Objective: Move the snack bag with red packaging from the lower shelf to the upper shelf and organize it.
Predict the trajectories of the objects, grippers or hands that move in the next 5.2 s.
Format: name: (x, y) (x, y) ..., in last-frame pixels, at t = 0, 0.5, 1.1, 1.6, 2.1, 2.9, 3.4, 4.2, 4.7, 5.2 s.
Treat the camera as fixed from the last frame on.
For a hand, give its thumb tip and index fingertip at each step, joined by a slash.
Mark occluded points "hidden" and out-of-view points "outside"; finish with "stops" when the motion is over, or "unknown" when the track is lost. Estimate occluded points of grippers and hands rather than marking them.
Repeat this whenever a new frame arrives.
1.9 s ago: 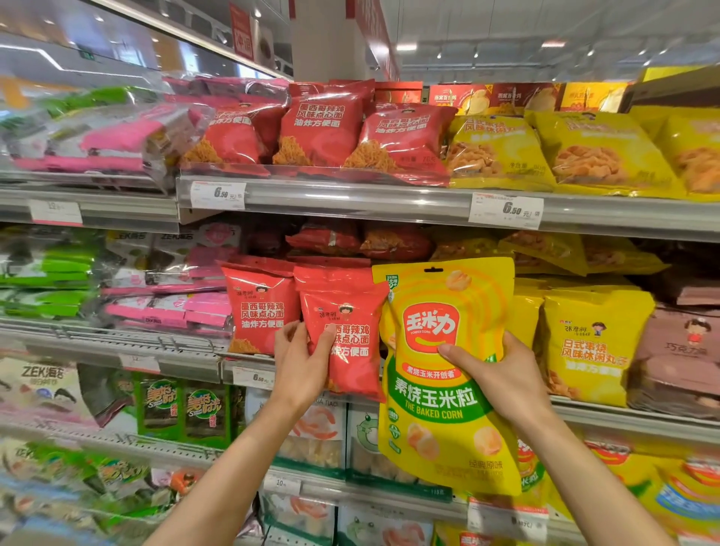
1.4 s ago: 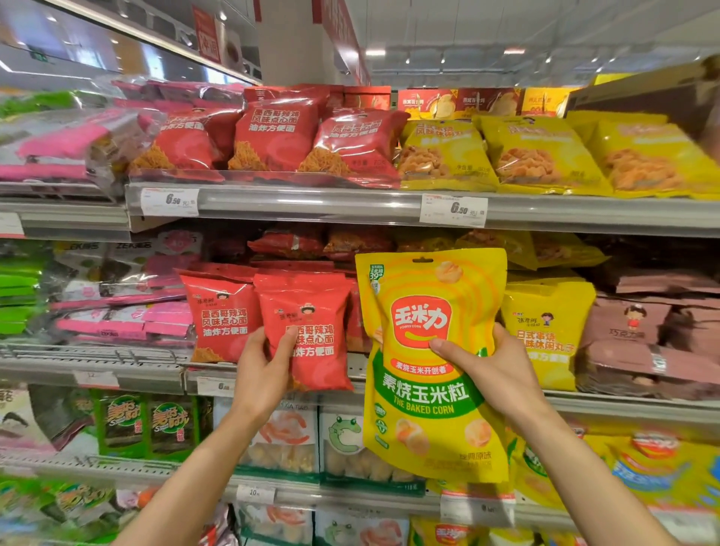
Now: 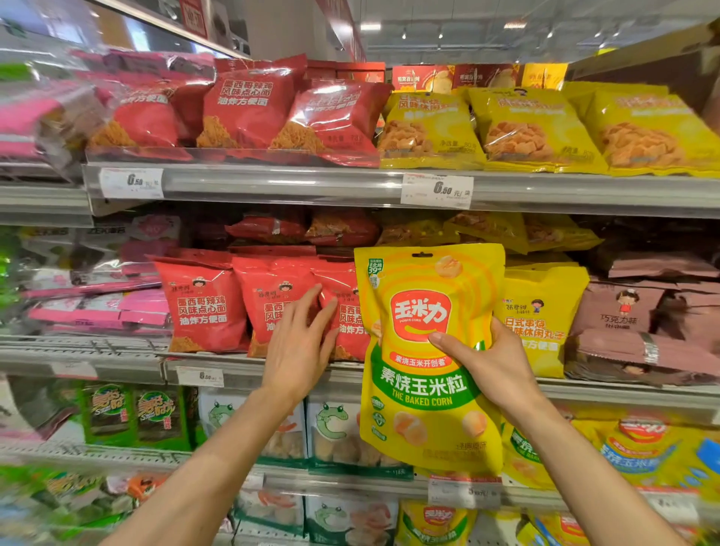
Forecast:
yellow baked corn bag with green band: (428, 356) (410, 374) (458, 454) (710, 503) (711, 507) outside outside outside (516, 533) (508, 520)
left hand: (332, 331)/(328, 301) (379, 372)/(354, 331) (439, 455)/(421, 421) (709, 510)/(642, 462) (699, 517)/(651, 473) outside outside outside/(494, 536) outside/(472, 508) outside/(469, 509)
right hand: (435, 335)/(456, 314) (421, 368)/(438, 336) (478, 451)/(483, 415) outside/(698, 448) outside/(700, 457) outside/(598, 537) outside outside/(548, 530) outside/(550, 510) (519, 540)/(541, 512)

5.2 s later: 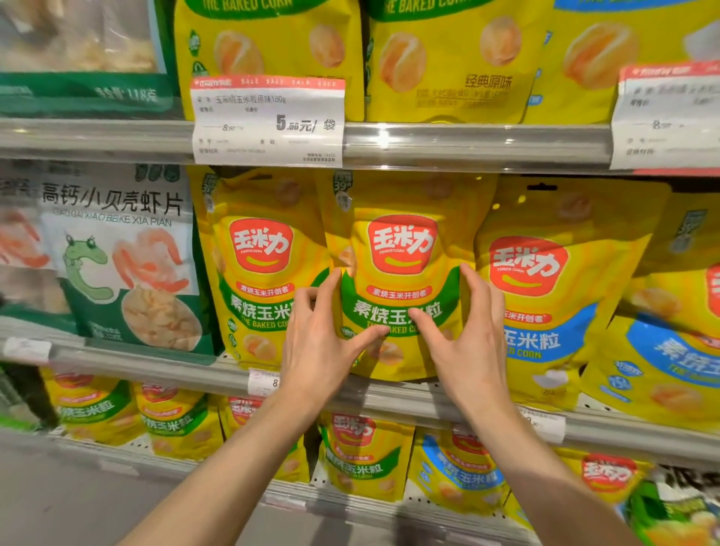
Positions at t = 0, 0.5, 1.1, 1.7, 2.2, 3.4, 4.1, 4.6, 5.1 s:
yellow baked corn bag with blue band: (546, 290) (546, 290) (546, 290) (546, 290) (546, 290) (544, 296) (547, 296) (532, 295) (530, 296)
yellow baked corn bag with blue band: (666, 321) (666, 321) (666, 321) (666, 321) (666, 321) outside outside stops
left hand: (386, 327)/(334, 267) (384, 343)/(335, 282) (302, 310)/(223, 251) (307, 311)/(233, 248) (300, 310)/(243, 252) (409, 332)/(423, 269) (403, 333)/(418, 268) (428, 330)/(430, 270) (444, 341)/(440, 277)
right hand: (415, 310)/(465, 265) (415, 331)/(454, 286) (361, 317)/(445, 259) (350, 310)/(444, 260) (365, 310)/(452, 261) (570, 302)/(570, 293) (588, 305)/(568, 289) (576, 297)/(587, 295) (582, 314)/(614, 312)

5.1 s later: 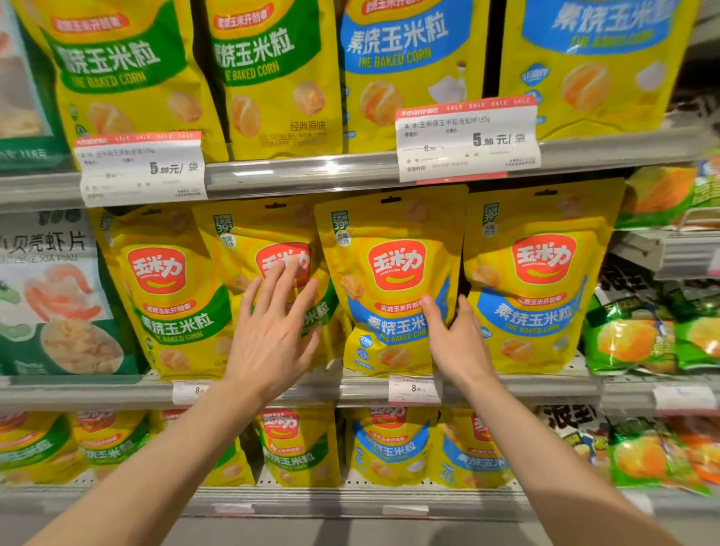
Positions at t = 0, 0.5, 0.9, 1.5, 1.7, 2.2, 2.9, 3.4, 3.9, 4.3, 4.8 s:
yellow baked corn bag with blue band: (591, 56) (591, 56) (591, 56) (591, 56) (591, 56) (591, 56) (591, 56) (591, 56) (601, 23) (597, 48) (597, 52)
yellow baked corn bag with blue band: (411, 62) (411, 62) (411, 62) (411, 62) (411, 62) (411, 62) (411, 62) (411, 62) (411, 62) (411, 62) (408, 15)
left hand: (321, 328)/(312, 277) (433, 328)/(418, 268) (429, 321)/(420, 255) (428, 317)/(419, 253) (430, 310)/(419, 254) (459, 330)/(435, 289) unknown
right hand: (426, 293)/(465, 288) (532, 313)/(613, 290) (492, 302)/(599, 274) (495, 310)/(587, 268) (502, 306)/(591, 269) (514, 333)/(536, 318) unknown

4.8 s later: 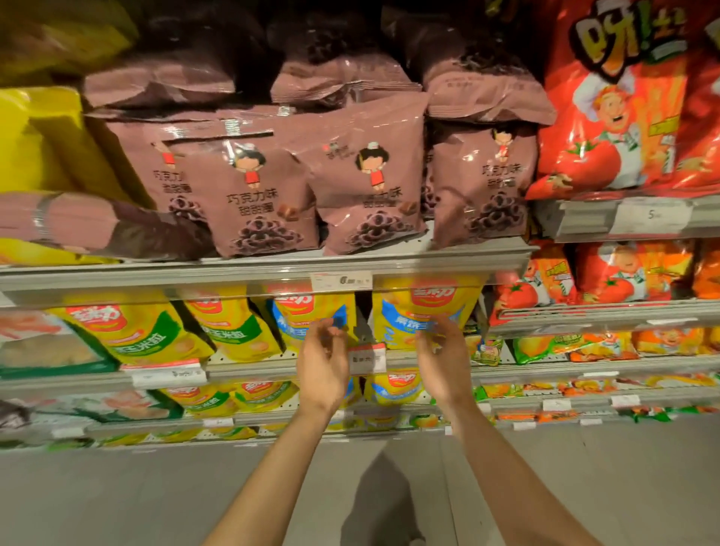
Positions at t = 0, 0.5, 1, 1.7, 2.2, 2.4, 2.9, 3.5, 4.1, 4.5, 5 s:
yellow baked corn bag with blue band: (312, 317) (317, 318) (328, 318) stops
yellow baked corn bag with green band: (129, 331) (129, 331) (129, 331) (129, 331) (129, 331) (129, 331) (129, 331) (129, 331) (129, 331) (146, 329) (160, 329)
left hand: (338, 329)/(338, 325) (305, 335)/(277, 299) (315, 344)/(300, 307) (191, 341)/(180, 310) (186, 338)/(174, 305) (190, 338)/(180, 305) (202, 338)/(193, 301) (190, 350)/(182, 318) (55, 375)/(57, 346) (57, 353)/(45, 308) (60, 342)/(33, 301)
right hand: (420, 333)/(425, 323) (353, 304)/(350, 313) (372, 302)/(362, 313) (274, 324)/(277, 320) (272, 305)/(260, 321) (274, 303)/(262, 319) (261, 325)/(267, 302) (248, 344)/(275, 314) (189, 396)/(210, 380) (129, 332)/(167, 314) (145, 325)/(155, 310)

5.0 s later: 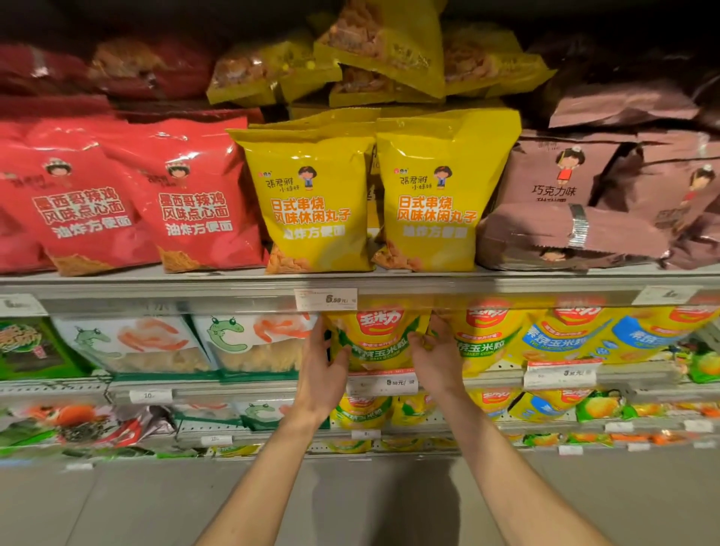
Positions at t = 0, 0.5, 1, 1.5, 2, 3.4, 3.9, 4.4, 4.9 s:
yellow baked corn bag with green band: (377, 337) (378, 336) (401, 341) stops
brown chocolate donut snack bag: (571, 236) (571, 236) (571, 236) (571, 236) (575, 210) (558, 205) stops
brown chocolate donut snack bag: (673, 191) (673, 191) (673, 191) (673, 191) (652, 209) (649, 205) (666, 208) (693, 207) (693, 207)
left hand: (345, 346)/(330, 306) (347, 349)/(333, 319) (420, 376)/(407, 337) (618, 286)/(584, 234) (586, 197)/(575, 159) (584, 192)/(576, 128) (571, 209)/(582, 150) (717, 244)/(704, 217) outside
right hand: (413, 332)/(416, 318) (418, 343)/(428, 322) (522, 396)/(516, 367) outside/(712, 261) (676, 184)/(682, 142) (643, 185)/(657, 138) (659, 194)/(700, 123) outside outside

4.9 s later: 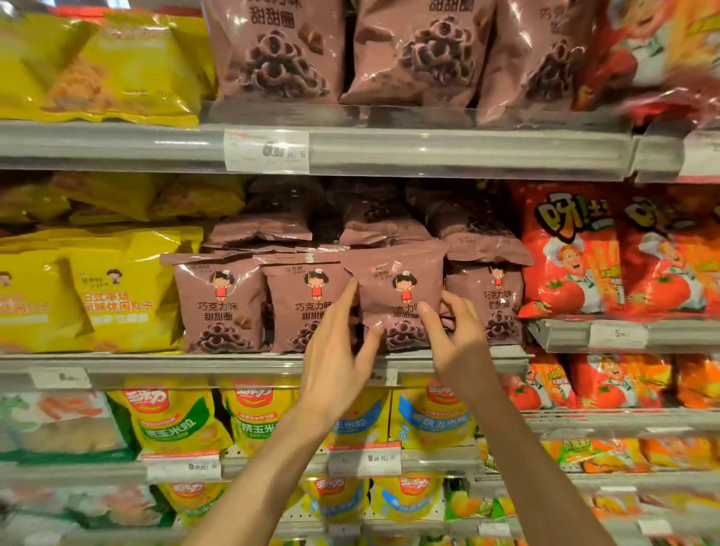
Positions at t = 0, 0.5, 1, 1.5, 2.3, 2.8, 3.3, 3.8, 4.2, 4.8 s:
brown chocolate donut snack bag: (397, 296) (402, 297) (398, 300) (395, 298) (404, 302) (405, 299) (404, 299) (405, 298) (412, 301) (412, 301)
left hand: (379, 323)/(353, 277) (393, 340)/(354, 265) (319, 314)/(311, 276) (322, 315)/(312, 264) (336, 318)/(331, 275) (401, 322)/(404, 270) (401, 321)/(402, 270) (401, 322)/(401, 271) (388, 311)/(386, 272) (376, 329)/(367, 286)
right hand: (422, 309)/(429, 296) (422, 302)/(427, 291) (414, 311)/(444, 287) (366, 304)/(411, 261) (407, 307)/(450, 275) (457, 324)/(493, 285) (464, 330)/(494, 293) (458, 328)/(487, 297) (445, 331)/(470, 300) (441, 347)/(462, 319)

